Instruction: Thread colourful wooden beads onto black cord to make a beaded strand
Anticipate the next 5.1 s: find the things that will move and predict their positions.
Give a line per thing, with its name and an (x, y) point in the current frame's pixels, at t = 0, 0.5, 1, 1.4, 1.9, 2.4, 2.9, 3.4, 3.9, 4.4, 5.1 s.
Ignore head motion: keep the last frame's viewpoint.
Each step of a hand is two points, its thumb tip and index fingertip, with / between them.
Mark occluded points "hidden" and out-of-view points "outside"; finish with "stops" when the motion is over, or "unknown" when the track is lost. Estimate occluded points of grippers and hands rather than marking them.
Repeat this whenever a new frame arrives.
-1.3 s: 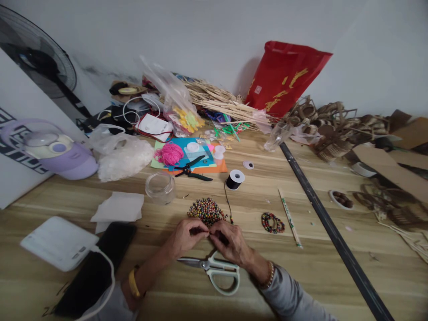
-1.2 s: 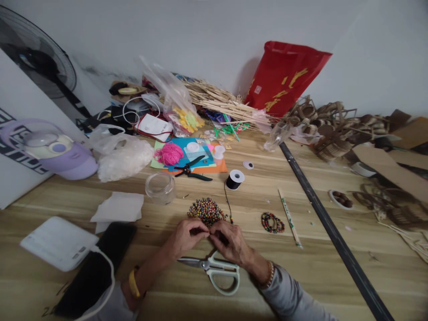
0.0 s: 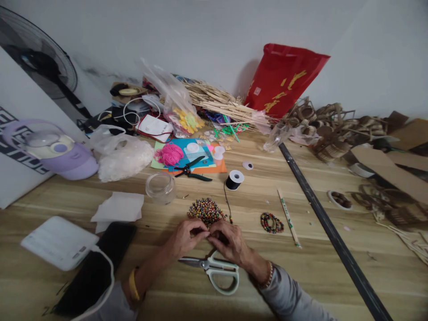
right hand: (210, 239)/(210, 236) (212, 236)/(209, 237) (213, 234)/(210, 238) (214, 232)/(212, 236) (214, 232)/(212, 236) (216, 227)/(214, 232) (216, 227)/(215, 230) (215, 225)/(215, 229) (215, 228)/(214, 233) (213, 233)/(211, 236) (214, 234)/(211, 237)

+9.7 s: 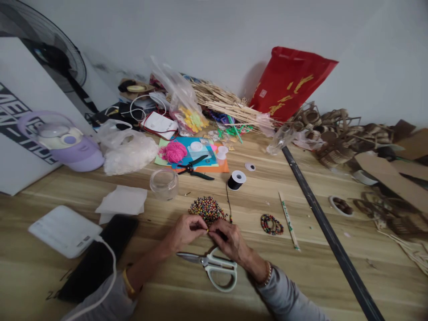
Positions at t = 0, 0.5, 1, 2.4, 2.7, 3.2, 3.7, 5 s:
black cord strung with colourful beads: (209, 232) (209, 231) (210, 231) (214, 231) (226, 234) (226, 234) (224, 240) (224, 242)
left hand: (205, 232)/(206, 232) (206, 231)/(207, 233) (208, 231)/(208, 234) (214, 232)/(214, 234) (216, 230)/(214, 235) (213, 226)/(213, 230) stops
right hand: (211, 233)/(209, 235) (210, 234)/(210, 235) (211, 234)/(211, 233) (214, 230)/(215, 233) (235, 213)/(233, 215) (236, 218)/(230, 220) (236, 224)/(230, 227) (232, 221)/(234, 225)

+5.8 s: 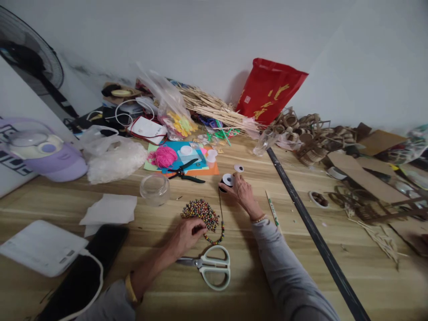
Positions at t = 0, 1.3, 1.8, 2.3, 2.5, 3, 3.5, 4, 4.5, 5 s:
black cord strung with colourful beads: (217, 242) (217, 241) (217, 243) (216, 242) (214, 242) (212, 241) (213, 239) (199, 244) (200, 244) (203, 239)
left hand: (204, 229)/(206, 233) (205, 231)/(206, 234) (205, 230)/(206, 234) (205, 231)/(205, 234) (205, 230)/(206, 234) (205, 229)/(206, 233) (207, 228)/(205, 234) (208, 235)/(204, 239) (207, 236)/(205, 241) (206, 242)/(206, 239)
right hand: (222, 185)/(233, 180) (229, 181)/(229, 170) (226, 218)/(222, 222) unknown

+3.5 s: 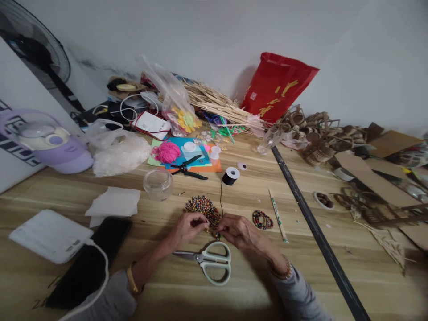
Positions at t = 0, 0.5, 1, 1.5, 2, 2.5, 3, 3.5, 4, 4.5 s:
black cord strung with colourful beads: (215, 235) (201, 239) (201, 239) (204, 235) (200, 241) (199, 242) (199, 242) (198, 242) (201, 241) (202, 241)
left hand: (209, 224)/(207, 229) (210, 231)/(205, 235) (208, 231)/(206, 236) (208, 237)/(208, 234) (199, 235)/(197, 239) (195, 227)/(196, 231) (195, 228)/(197, 230) (195, 228)/(198, 229) (202, 234)/(207, 236) (199, 233)/(206, 238)
right hand: (222, 232)/(220, 237) (214, 236)/(212, 236) (212, 233)/(202, 227) (214, 232)/(213, 238) (216, 232)/(214, 238) (216, 231)/(214, 237) (213, 229)/(213, 235) stops

